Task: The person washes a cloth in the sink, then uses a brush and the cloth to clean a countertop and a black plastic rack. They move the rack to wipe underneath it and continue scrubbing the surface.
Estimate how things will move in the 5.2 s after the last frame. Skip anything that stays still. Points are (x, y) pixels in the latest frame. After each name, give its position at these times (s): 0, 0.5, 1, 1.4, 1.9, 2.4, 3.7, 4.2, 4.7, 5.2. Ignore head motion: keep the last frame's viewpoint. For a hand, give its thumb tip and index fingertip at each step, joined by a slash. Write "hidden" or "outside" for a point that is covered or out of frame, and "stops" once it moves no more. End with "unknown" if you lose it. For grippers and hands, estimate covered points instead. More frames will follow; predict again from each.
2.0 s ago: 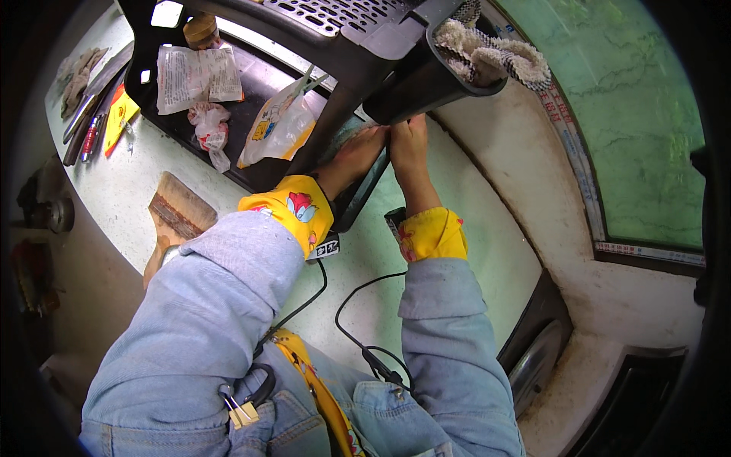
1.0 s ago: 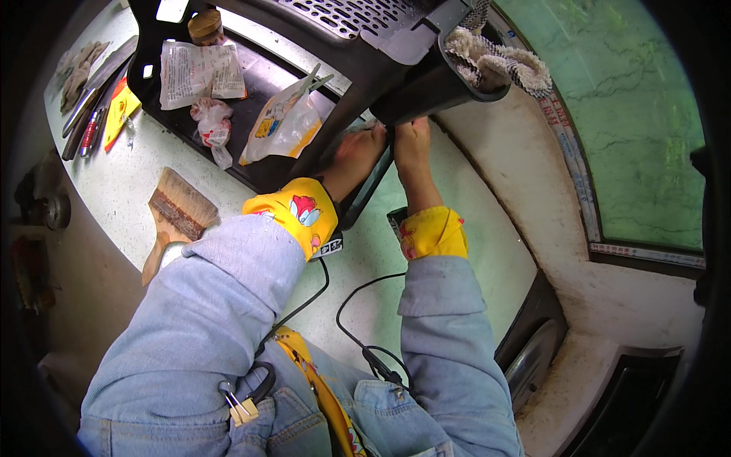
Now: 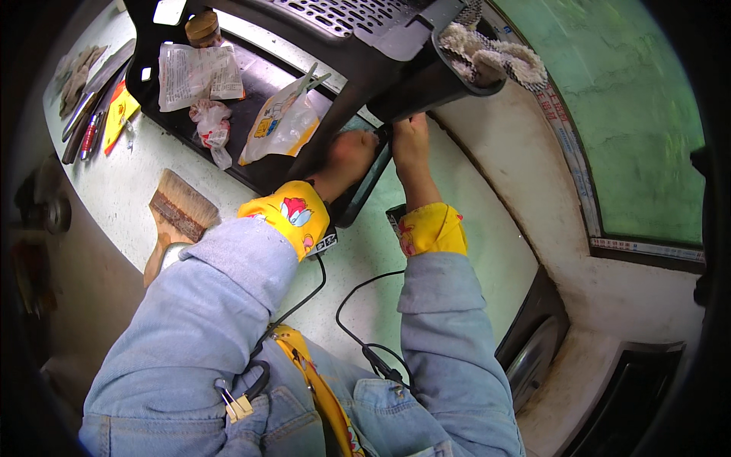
gray cleaning cloth: hidden hidden hidden hidden hidden hidden (280, 249) (303, 319) (282, 235) (295, 157)
dark scouring pad: (356, 130) hidden hidden hidden (356, 124) (354, 122) (321, 275) (321, 275) hidden hidden
left hand: (370, 139)/(374, 139) (387, 125)/(397, 121) (383, 121)/(394, 119) (390, 128)/(391, 117) (380, 134)/(368, 128) (380, 130)/(375, 127) (243, 256)/(255, 261) (246, 230)/(245, 227) (291, 188)/(294, 166) (266, 189)/(272, 182)
right hand: (399, 104)/(398, 98) (414, 106)/(400, 104) (413, 106)/(399, 105) (411, 106)/(399, 106) (412, 105)/(399, 105) (412, 104)/(399, 104) (345, 248)/(364, 216) (318, 323)/(309, 302) (301, 231)/(318, 204) (331, 144)/(343, 125)

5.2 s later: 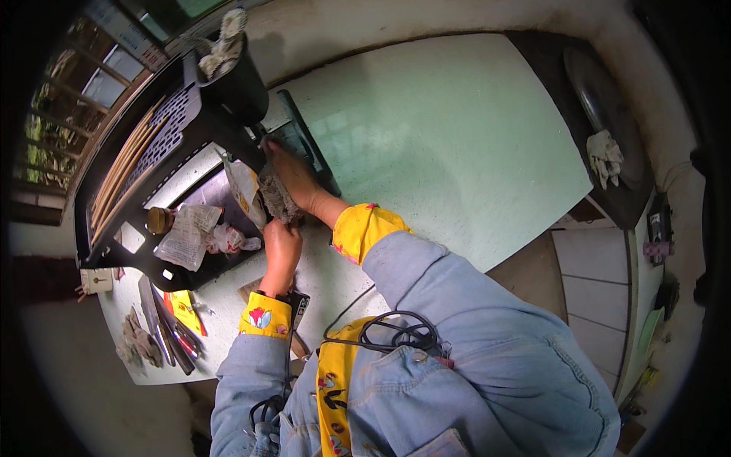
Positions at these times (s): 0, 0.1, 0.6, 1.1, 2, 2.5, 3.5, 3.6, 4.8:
gray cleaning cloth: (276, 192) (285, 194) (258, 191) (254, 161) (268, 150) (273, 151) (272, 177) (271, 177) (313, 264)
left hand: (291, 226)/(289, 218) (289, 226)/(288, 217) (284, 224)/(282, 209) (290, 217)/(284, 220) (292, 215)/(285, 222) (293, 214)/(287, 221) (284, 214)/(280, 213) stops
right hand: (278, 162)/(272, 147) (282, 169)/(281, 160) (270, 169)/(268, 161) (268, 129)/(259, 114) (279, 136)/(264, 136) (277, 134)/(259, 136) (272, 167)/(272, 158) (271, 167)/(270, 158) (310, 237)/(306, 229)

